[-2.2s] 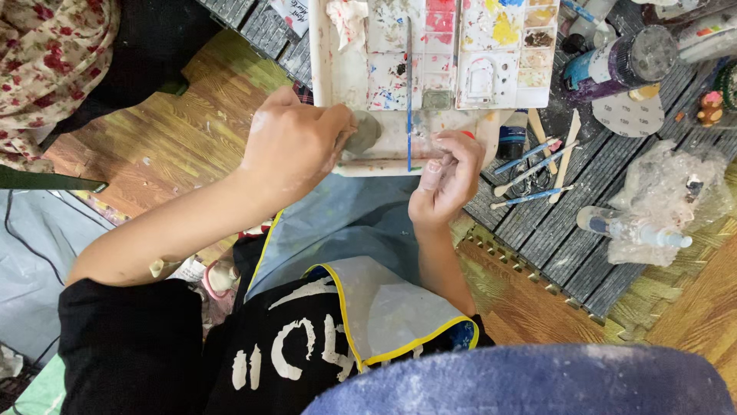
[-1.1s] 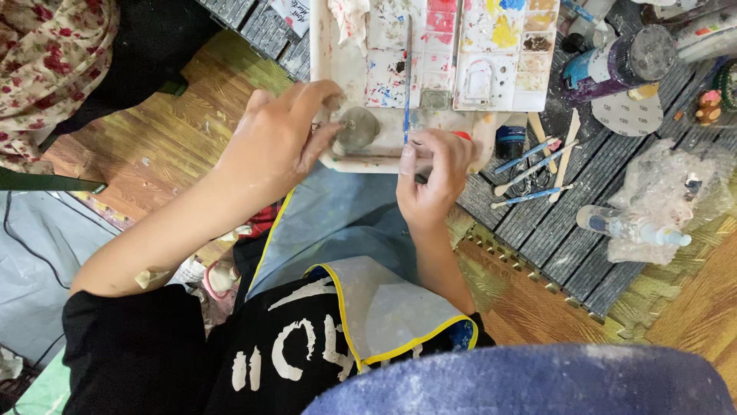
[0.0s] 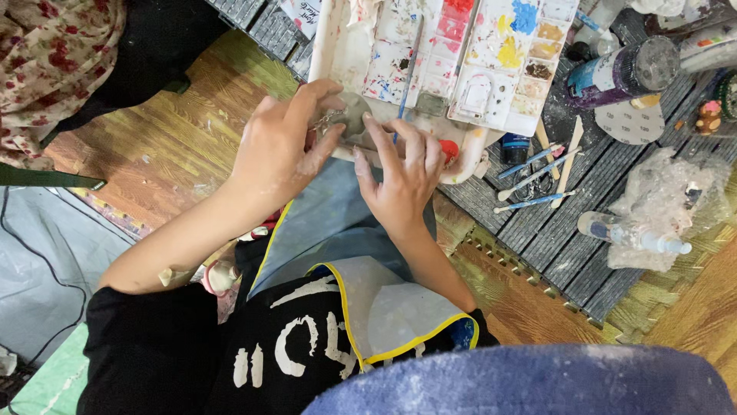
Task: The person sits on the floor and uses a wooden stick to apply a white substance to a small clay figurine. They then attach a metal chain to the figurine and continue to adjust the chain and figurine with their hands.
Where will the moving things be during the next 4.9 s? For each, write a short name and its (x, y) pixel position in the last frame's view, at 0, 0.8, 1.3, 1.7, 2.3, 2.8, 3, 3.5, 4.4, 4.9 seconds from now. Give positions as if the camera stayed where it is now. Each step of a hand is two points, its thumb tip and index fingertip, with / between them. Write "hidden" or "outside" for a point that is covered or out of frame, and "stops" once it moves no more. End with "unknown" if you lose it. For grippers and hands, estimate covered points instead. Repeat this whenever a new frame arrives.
small metal keychain: (326, 123) (323, 119) (321, 116) (350, 133) (382, 149) (334, 153) (332, 159) (344, 155) (341, 159) (344, 153)
left hand: (339, 134)/(334, 88) (336, 140)/(325, 92) (335, 122)/(329, 68) (359, 131)/(337, 89) (378, 179)/(369, 136) (338, 165)/(342, 122) (337, 177)/(339, 121) (347, 171)/(346, 133) (347, 169)/(337, 137) (347, 162)/(332, 142)
right hand: (359, 151)/(368, 120) (353, 152)/(351, 121) (362, 154)/(365, 128) (371, 144)/(380, 128) (394, 153)/(391, 145) (353, 172)/(365, 138) (349, 172)/(357, 145) (355, 168)/(368, 151) (358, 163)/(365, 150) (355, 163)/(368, 158)

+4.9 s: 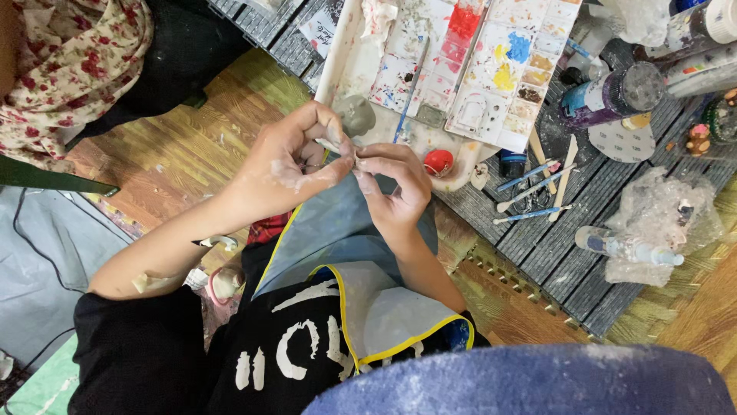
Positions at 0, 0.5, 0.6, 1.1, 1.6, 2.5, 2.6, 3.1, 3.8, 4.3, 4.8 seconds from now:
left hand: (348, 164)/(335, 144) (335, 121)/(325, 92) (336, 108)/(332, 84) (349, 113)/(344, 89) (351, 116)/(350, 89) (354, 111)/(349, 91) (353, 112)/(350, 90) (360, 113)/(354, 96) (355, 123)/(350, 106) (356, 124)/(347, 102) (343, 136)/(352, 121)
right hand: (356, 168)/(368, 162) (388, 158)/(400, 149) (401, 156)/(411, 145) (400, 155)/(412, 142) (398, 156)/(412, 144) (396, 157)/(410, 144) (396, 158)/(410, 145) (395, 158)/(409, 147) (393, 158)/(404, 147) (391, 158)/(403, 147) (384, 152)/(386, 143)

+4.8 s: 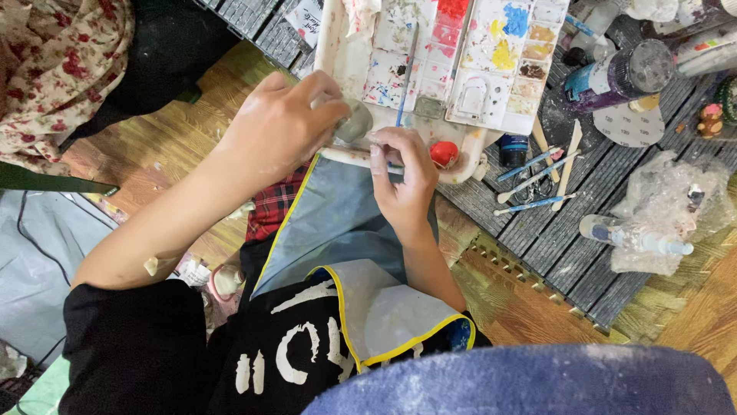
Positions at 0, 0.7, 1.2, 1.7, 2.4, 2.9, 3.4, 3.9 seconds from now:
small metal keychain: hidden hidden hidden hidden (346, 125) (360, 138) stops
gray clay figurine: (354, 122) (354, 122) (354, 122) (358, 127) (354, 135) (363, 153) stops
left hand: (332, 131)/(340, 115) (328, 121)/(341, 112) (343, 125)/(339, 115) (343, 127)/(354, 94) (341, 126)/(335, 102) (360, 143)/(349, 123) (364, 140)/(353, 113) (363, 144)/(353, 116)
right hand: (376, 146)/(378, 136) (376, 146)/(379, 137) (375, 145)/(379, 136) (370, 149)/(361, 128) (365, 151)/(359, 131) (373, 151)/(380, 142) stops

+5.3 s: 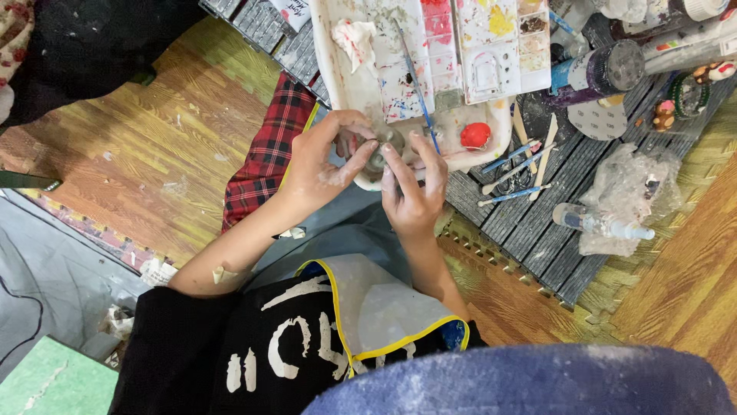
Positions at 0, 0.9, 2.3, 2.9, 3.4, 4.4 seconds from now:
left hand: (374, 147)/(365, 123) (372, 146)/(365, 125) (377, 154)/(369, 131) (377, 154)/(371, 134) (378, 154)/(371, 135) (380, 162)/(373, 135)
right hand: (388, 166)/(388, 148) (388, 163)/(385, 147) (399, 169)/(403, 153) (394, 173)/(392, 156) (397, 172)/(396, 155) (406, 165)/(404, 147)

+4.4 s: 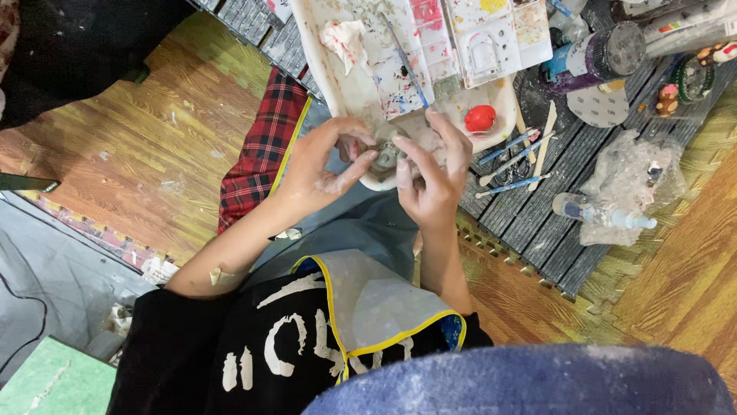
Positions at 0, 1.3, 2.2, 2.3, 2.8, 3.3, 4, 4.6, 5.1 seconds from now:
small metal keychain: (381, 149) (382, 135) (411, 159) (413, 158) (410, 151) (394, 148) (395, 149) (402, 155) (395, 136)
left hand: (375, 157)/(368, 130) (378, 146)/(372, 131) (405, 171)/(408, 140) (397, 158)/(401, 139) (374, 161)/(392, 142) (358, 172)/(373, 151) (381, 183)/(372, 153) (377, 182)/(381, 153) (386, 140)/(383, 100)
right hand: (403, 160)/(400, 142) (389, 162)/(392, 147) (411, 165)/(420, 156) (422, 158)/(425, 152) (430, 156)/(433, 150) (413, 150)/(413, 139) (410, 156)/(411, 148) (426, 159)/(428, 148) (423, 152)/(429, 138)

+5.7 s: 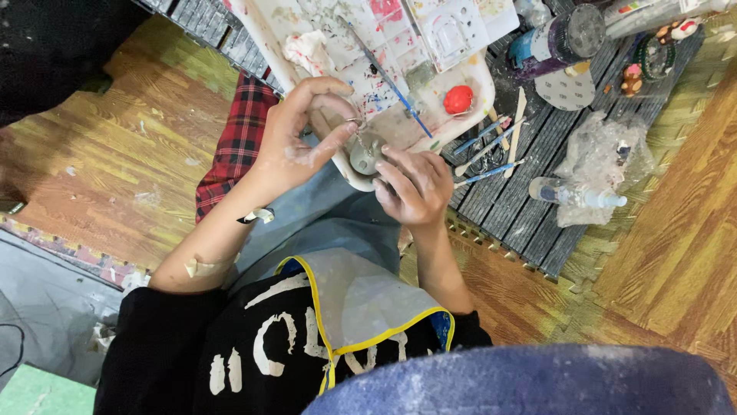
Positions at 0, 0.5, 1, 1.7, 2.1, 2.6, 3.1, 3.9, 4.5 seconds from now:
left hand: (352, 130)/(345, 89) (348, 133)/(336, 105) (345, 132)/(335, 103) (348, 134)/(340, 108) (345, 145)/(357, 130) (346, 144)/(352, 122) (344, 145)/(350, 119) (340, 132)/(339, 110) (341, 133)/(337, 108)
right hand: (375, 175)/(380, 162) (366, 175)/(373, 156) (376, 177)/(393, 152) (388, 165)/(396, 153) (392, 152)/(396, 150) (369, 169)/(366, 165) (360, 170)/(358, 160) (376, 173)/(376, 159) (379, 176)/(379, 163)

